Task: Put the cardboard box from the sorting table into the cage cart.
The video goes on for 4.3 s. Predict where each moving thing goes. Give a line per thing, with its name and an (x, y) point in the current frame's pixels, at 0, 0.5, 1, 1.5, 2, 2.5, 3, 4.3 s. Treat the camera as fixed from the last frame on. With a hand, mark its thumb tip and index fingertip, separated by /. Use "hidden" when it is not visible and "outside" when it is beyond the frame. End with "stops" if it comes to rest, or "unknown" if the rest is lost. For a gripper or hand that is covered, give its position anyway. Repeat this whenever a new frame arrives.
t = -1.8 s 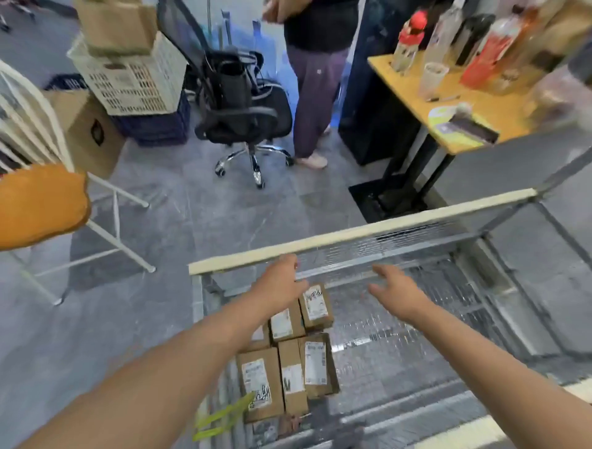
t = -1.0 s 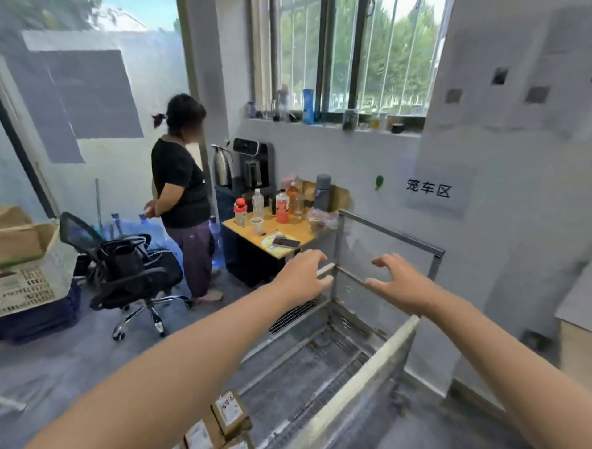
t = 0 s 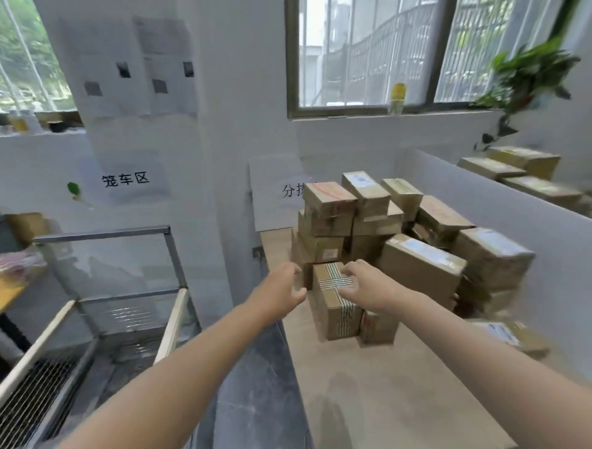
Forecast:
long cardboard box with white and yellow label and small sticker: (422, 268) (422, 268) (422, 268) (426, 270) (426, 268) (452, 249) (395, 220) outside
left hand: (307, 287)/(300, 268) (384, 279)/(375, 264) (434, 262)/(426, 255) (430, 268)/(422, 265) (431, 262)/(428, 261) (457, 248)/(442, 242) (400, 233)/(386, 222) outside
right hand: (335, 287)/(339, 268) (422, 278)/(422, 264) (459, 252)/(455, 241) (446, 255)/(445, 255) (446, 259)/(437, 258) (472, 246)/(474, 242) (417, 223)/(420, 214) outside

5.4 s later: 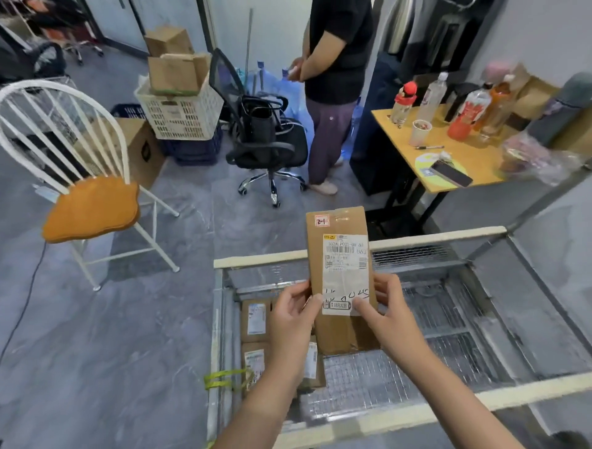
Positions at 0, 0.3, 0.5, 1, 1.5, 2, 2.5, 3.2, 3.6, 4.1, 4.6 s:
long cardboard box with white and yellow label and small sticker: (343, 280) (350, 277) (360, 288) (365, 301) (345, 309) (339, 310) (339, 312) (339, 312) hidden hidden hidden
left hand: (322, 296)/(313, 283) (333, 289)/(326, 279) (344, 295)/(338, 287) (357, 306)/(352, 302) (338, 313)/(334, 311) (333, 314)/(327, 312) (340, 314)/(333, 309) (414, 226)/(411, 207) outside unknown
right hand: (352, 296)/(365, 278) (358, 293)/(368, 278) (367, 300)/(376, 288) (375, 309)/(377, 303) (354, 312)/(355, 310) (348, 314)/(349, 311) (352, 310)/(357, 304) (480, 252)/(484, 220) outside unknown

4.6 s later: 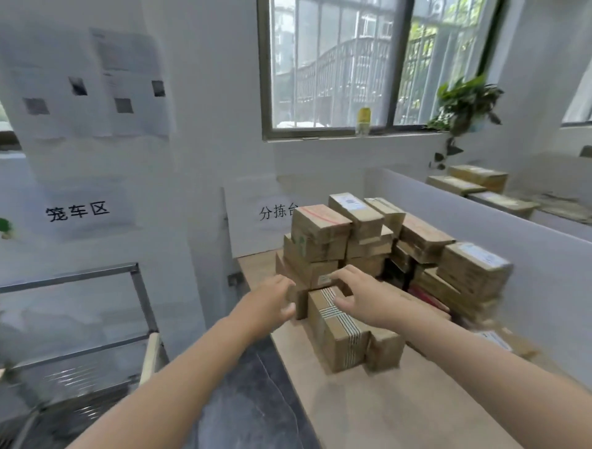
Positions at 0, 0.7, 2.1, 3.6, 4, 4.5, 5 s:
cardboard box printed 'The Delicious Moment': (384, 347) (384, 347) (381, 323) (429, 238) (433, 239) (426, 246) (417, 249)
left hand: (296, 300)/(296, 280) (389, 305)/(383, 289) (383, 316)/(371, 304) (421, 249)/(405, 233) (427, 249)/(409, 233) (417, 257)/(399, 244) (418, 259)/(385, 252)
right hand: (332, 295)/(327, 275) (422, 300)/(414, 284) (390, 324)/(388, 310) (449, 233)/(433, 229) (455, 229)/(430, 233) (456, 240)/(418, 240) (430, 250)/(425, 237)

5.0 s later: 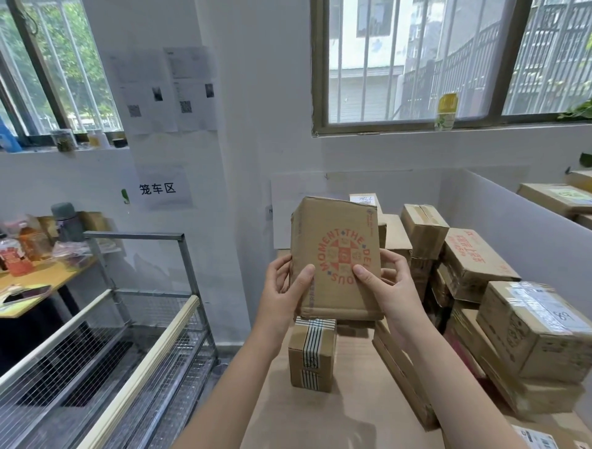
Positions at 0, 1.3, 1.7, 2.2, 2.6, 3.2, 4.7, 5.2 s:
cardboard box printed 'The Delicious Moment': (337, 259) (332, 265) (338, 258) (334, 260) (314, 286) (103, 347) outside outside
left hand: (311, 268)/(297, 254) (313, 267)/(299, 258) (314, 268)/(313, 262) (291, 279)/(289, 267) (282, 305)/(277, 295) (72, 380)/(72, 371) outside outside
right hand: (358, 265)/(373, 249) (357, 262)/(355, 257) (360, 259)/(342, 272) (356, 264)/(358, 261) (335, 288)/(344, 275) (141, 339)/(154, 324) (11, 406)/(19, 408) outside

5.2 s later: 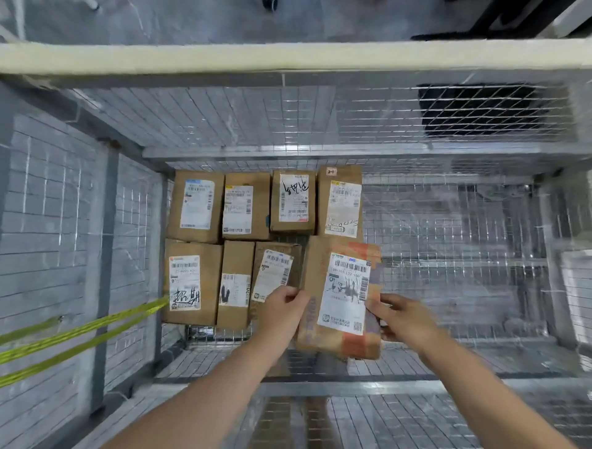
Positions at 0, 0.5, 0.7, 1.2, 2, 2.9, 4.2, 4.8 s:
cardboard box printed 'The Delicious Moment': (339, 296) (334, 302) (344, 306) (328, 294) stops
left hand: (306, 291)/(309, 296) (318, 299)/(310, 307) (322, 295)/(316, 297) (300, 291)/(299, 291) (320, 200)/(331, 171) unknown
right hand: (366, 303)/(365, 303) (355, 301)/(354, 304) (363, 307)/(361, 312) (345, 292)/(343, 294) (395, 222)/(386, 201) unknown

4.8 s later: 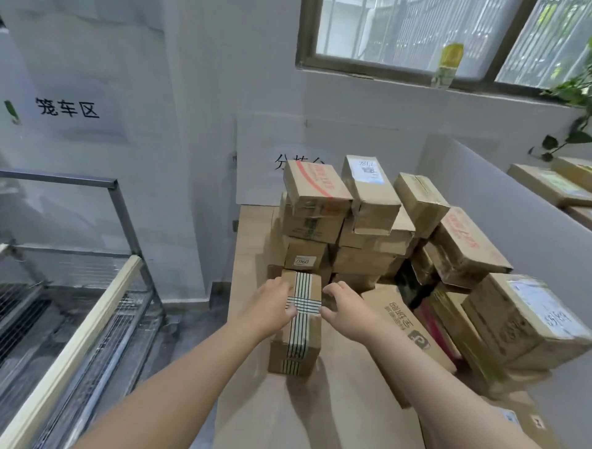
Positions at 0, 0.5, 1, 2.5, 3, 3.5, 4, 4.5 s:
cardboard box with green-striped tape: (297, 322) (297, 323) (301, 325) (344, 276) (347, 278) (274, 322) (75, 415) outside
left hand: (296, 301)/(294, 283) (292, 305)/(284, 291) (294, 316)/(293, 320) (364, 309)/(340, 290) (353, 298)/(343, 284) (254, 369)/(251, 360) outside unknown
right hand: (316, 304)/(321, 285) (308, 305)/(304, 296) (310, 306)/(307, 309) (424, 297)/(402, 281) (418, 298)/(404, 267) (325, 338)/(319, 301) outside/(69, 391) unknown

